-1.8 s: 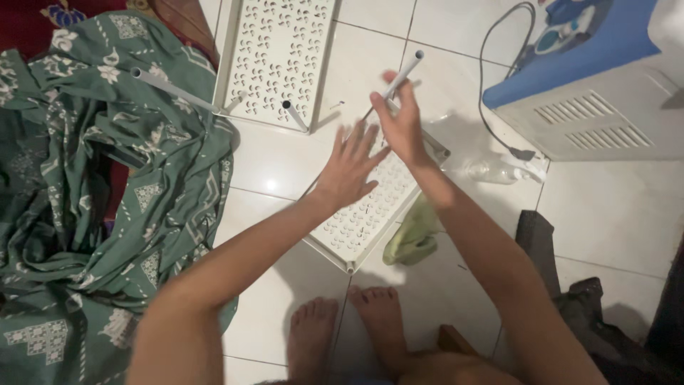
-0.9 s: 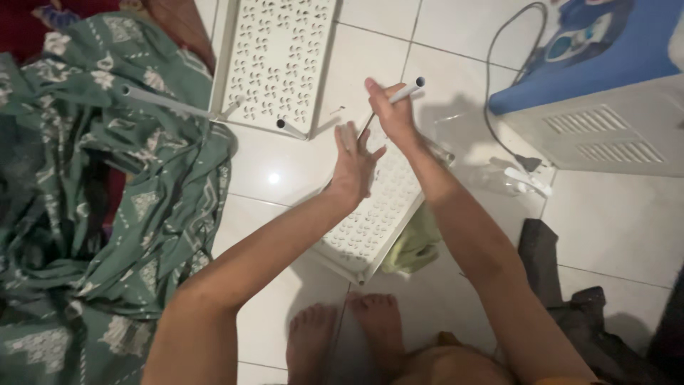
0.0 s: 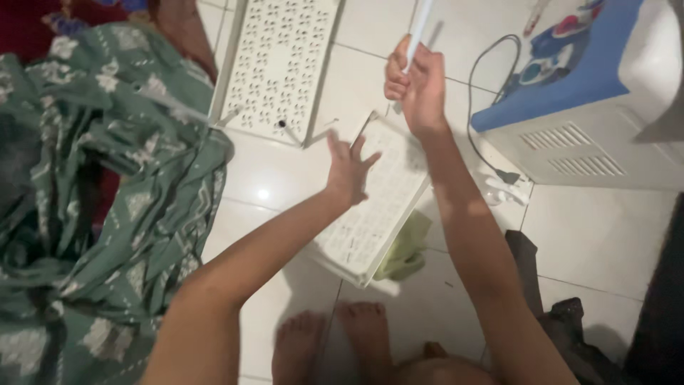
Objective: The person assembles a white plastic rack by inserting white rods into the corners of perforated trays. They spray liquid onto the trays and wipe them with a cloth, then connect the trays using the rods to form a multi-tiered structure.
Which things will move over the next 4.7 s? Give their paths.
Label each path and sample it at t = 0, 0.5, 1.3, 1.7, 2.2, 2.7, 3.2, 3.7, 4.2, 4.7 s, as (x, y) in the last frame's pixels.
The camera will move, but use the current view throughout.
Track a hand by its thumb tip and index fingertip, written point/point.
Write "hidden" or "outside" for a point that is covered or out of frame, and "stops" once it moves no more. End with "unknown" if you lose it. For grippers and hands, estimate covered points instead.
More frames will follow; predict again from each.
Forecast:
white perforated tray with four upright rods: (278, 64) (278, 64) (277, 77) (277, 78) (279, 73) (279, 90) (276, 91) (274, 87) (334, 102) (328, 92)
white perforated tray: (374, 199) (365, 225) (365, 225) (365, 225) (365, 225) (365, 225) (365, 225) (365, 225) (374, 218) (383, 208)
white rod: (415, 43) (283, 161) (388, 199) (290, 145) (351, 163) (347, 204) (386, 156) (429, 93) (418, 109) (418, 109)
left hand: (365, 196)/(377, 149) (324, 168)/(294, 144) (337, 131)/(315, 146) (336, 128)/(313, 144) (318, 162)/(306, 133) (316, 162)/(316, 149) (299, 139)/(297, 159) (293, 183)/(286, 155) (308, 193)/(320, 178) (285, 150)/(283, 143)
right hand: (407, 50)/(403, 67) (348, 180)/(352, 176) (363, 163)/(366, 166) (357, 161)/(368, 168) (358, 198)/(369, 193) (372, 222)/(377, 214) (389, 180)/(399, 184) (437, 121)/(447, 105) (405, 222)/(429, 214) (425, 214)/(426, 206)

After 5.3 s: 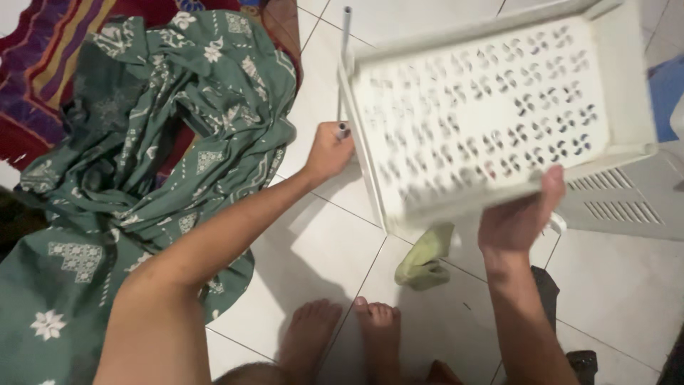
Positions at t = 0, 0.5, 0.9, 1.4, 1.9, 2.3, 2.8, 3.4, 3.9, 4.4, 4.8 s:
white perforated tray with four upright rods: (400, 125) (399, 147) (409, 147) (409, 147) (404, 162) (390, 164) (397, 160) (393, 164) (382, 138) (395, 170) (396, 169)
white perforated tray: (486, 112) (470, 63) (469, 68) (444, 69) (444, 87) (442, 95) (441, 86) (459, 96) (450, 87) (425, 72) (434, 79)
left hand: (360, 128)/(358, 139) (342, 130)/(360, 132) (351, 115)/(360, 95) (312, 99)/(323, 103) (312, 93)/(325, 97) (305, 87)/(316, 87) (306, 85)/(316, 89) (307, 90)/(319, 90) (330, 39)/(310, 34) (373, 110)/(379, 94) (364, 105)/(374, 91)
right hand: (550, 181)/(525, 157) (492, 113)/(490, 105) (496, 123)/(488, 113) (520, 172)/(529, 169) (517, 191)/(509, 189) (497, 202)/(494, 188) (532, 201)/(500, 195) (555, 197)/(517, 173) (488, 187)/(466, 176) (494, 159)/(514, 140) (482, 157)/(467, 144)

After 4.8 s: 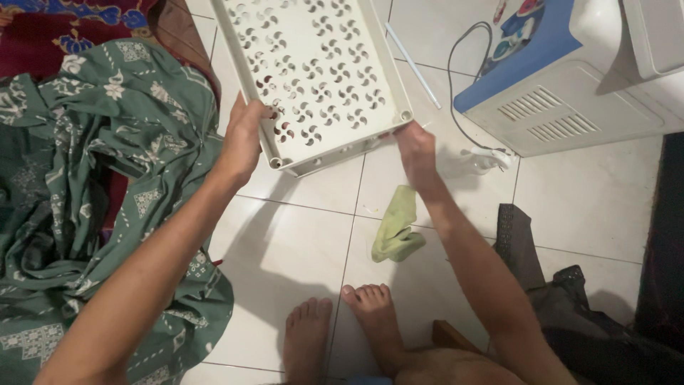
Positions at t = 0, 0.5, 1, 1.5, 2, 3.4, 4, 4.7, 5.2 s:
white perforated tray with four upright rods: (337, 156) (327, 163) (394, 102) (256, 142) (259, 143) (243, 84) (240, 85) (240, 85) (260, 83)
white perforated tray: (308, 66) (323, 66) (315, 62) (275, 51) (270, 54) (289, 22) (289, 27) (290, 33) (251, 56)
white rod: (414, 66) (414, 66) (414, 66) (414, 66) (414, 66) (414, 66) (414, 66) (421, 81) (400, 138)
left hand: (261, 111)/(271, 91) (266, 86)/(269, 68) (352, 129)/(358, 89) (371, 107)/(380, 63) (377, 96)/(380, 81) (367, 147)/(348, 122) (361, 148)/(348, 119) (361, 140)/(352, 110) (377, 89)/(374, 64)
right hand: (402, 122)/(385, 114) (397, 133)/(378, 127) (343, 161)/(346, 149) (404, 89)/(402, 73) (402, 94)/(394, 83) outside (333, 69)/outside (427, 106)/(433, 88) (380, 171)/(390, 155)

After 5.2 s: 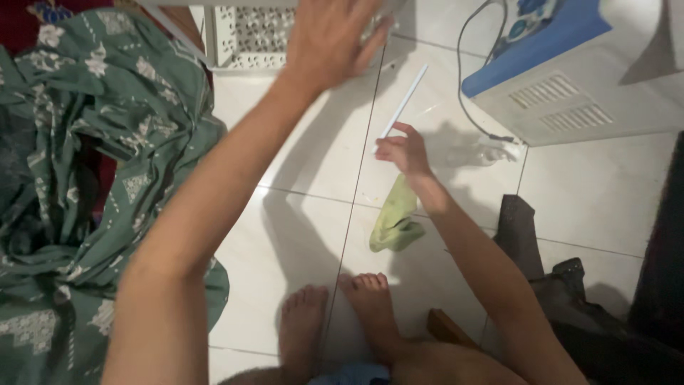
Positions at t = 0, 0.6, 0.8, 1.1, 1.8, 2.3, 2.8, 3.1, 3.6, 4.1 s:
white perforated tray with four upright rods: (256, 34) (294, 26) stops
white rod: (402, 107) (353, 94) (364, 89) (381, 93) (396, 97) (388, 111) (378, 108) (379, 103) (374, 92) (379, 120)
clear spray bottle with white nozzle: (481, 153) (481, 153) (481, 153) (436, 159) (410, 156) (452, 140) (478, 125) (463, 122) (456, 118) (456, 118)
light green cloth: (397, 218) (397, 218) (397, 218) (397, 218) (397, 218) (397, 218) (397, 218) (397, 218) (399, 170) (392, 119)
left hand: (382, 47)/(381, 17) (342, 139)/(352, 133) (347, 122)/(363, 125) (365, 111)/(385, 116) (372, 104)/(396, 118) (366, 117)/(388, 132) (369, 130)/(372, 134) (360, 123)/(374, 128) (351, 116)/(358, 121) (357, 140)/(362, 148)
right hand: (380, 141)/(391, 125) (419, 158)/(439, 172) (495, 147)/(518, 141) (431, 150)/(425, 134) (386, 145)/(396, 141) (428, 108)/(439, 113) (473, 106)/(481, 89) (440, 136)/(478, 124) (398, 169)/(407, 150) (407, 82)/(409, 69)

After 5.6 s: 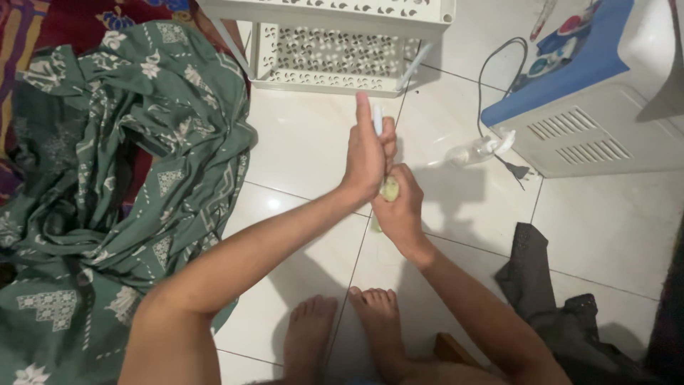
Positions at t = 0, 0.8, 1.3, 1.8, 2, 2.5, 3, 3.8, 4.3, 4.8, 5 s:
white perforated tray: (331, 9) (331, 9) (331, 9) outside outside outside outside outside outside outside outside
white rod: (378, 128) (384, 121) (519, 128) outside outside outside outside (601, 9) (600, 36) outside (532, 2)
light green cloth: (387, 195) (416, 203) stops
left hand: (359, 97)/(381, 144) (335, 34)/(376, 79) (427, 84)/(425, 73) (461, 56)/(444, 27) (440, 80)/(425, 61) (438, 86)/(429, 65) (440, 91)/(425, 73) (435, 90)/(425, 72) (434, 92)/(423, 73) stops
right hand: (374, 186)/(384, 175) (399, 179)/(391, 163) (535, 115)/(521, 92) outside outside outside/(490, 35) outside/(555, 3) outside outside/(525, 53) outside/(533, 29) outside/(476, 47)

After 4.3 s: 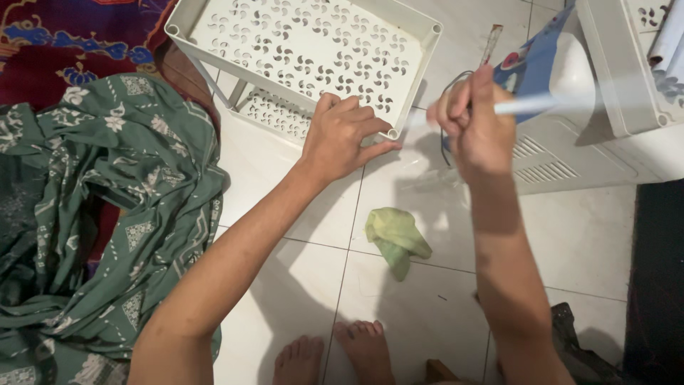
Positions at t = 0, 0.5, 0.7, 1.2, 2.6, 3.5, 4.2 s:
white perforated tray: (305, 49) (300, 49) (299, 50) (306, 38) (334, 150) stops
white rod: (518, 107) (504, 63) (462, 84) (441, 98) (416, 105) stops
white rod: hidden hidden hidden hidden outside (299, 217) (313, 227)
clear spray bottle with white nozzle: (433, 180) (433, 180) (433, 180) (433, 180) (433, 180) (433, 180) (433, 199)
left hand: (396, 150)/(385, 134) (398, 150)/(382, 136) (395, 149)/(381, 137) (391, 146)/(380, 137) (386, 126)/(360, 68) (300, 254)/(311, 252) (297, 250)/(288, 233)
right hand: (496, 74)/(465, 118) (476, 36)/(468, 99) (416, 69)/(425, 116) (398, 87)/(399, 120) outside (423, 213)/(434, 228) (428, 193)/(454, 176)

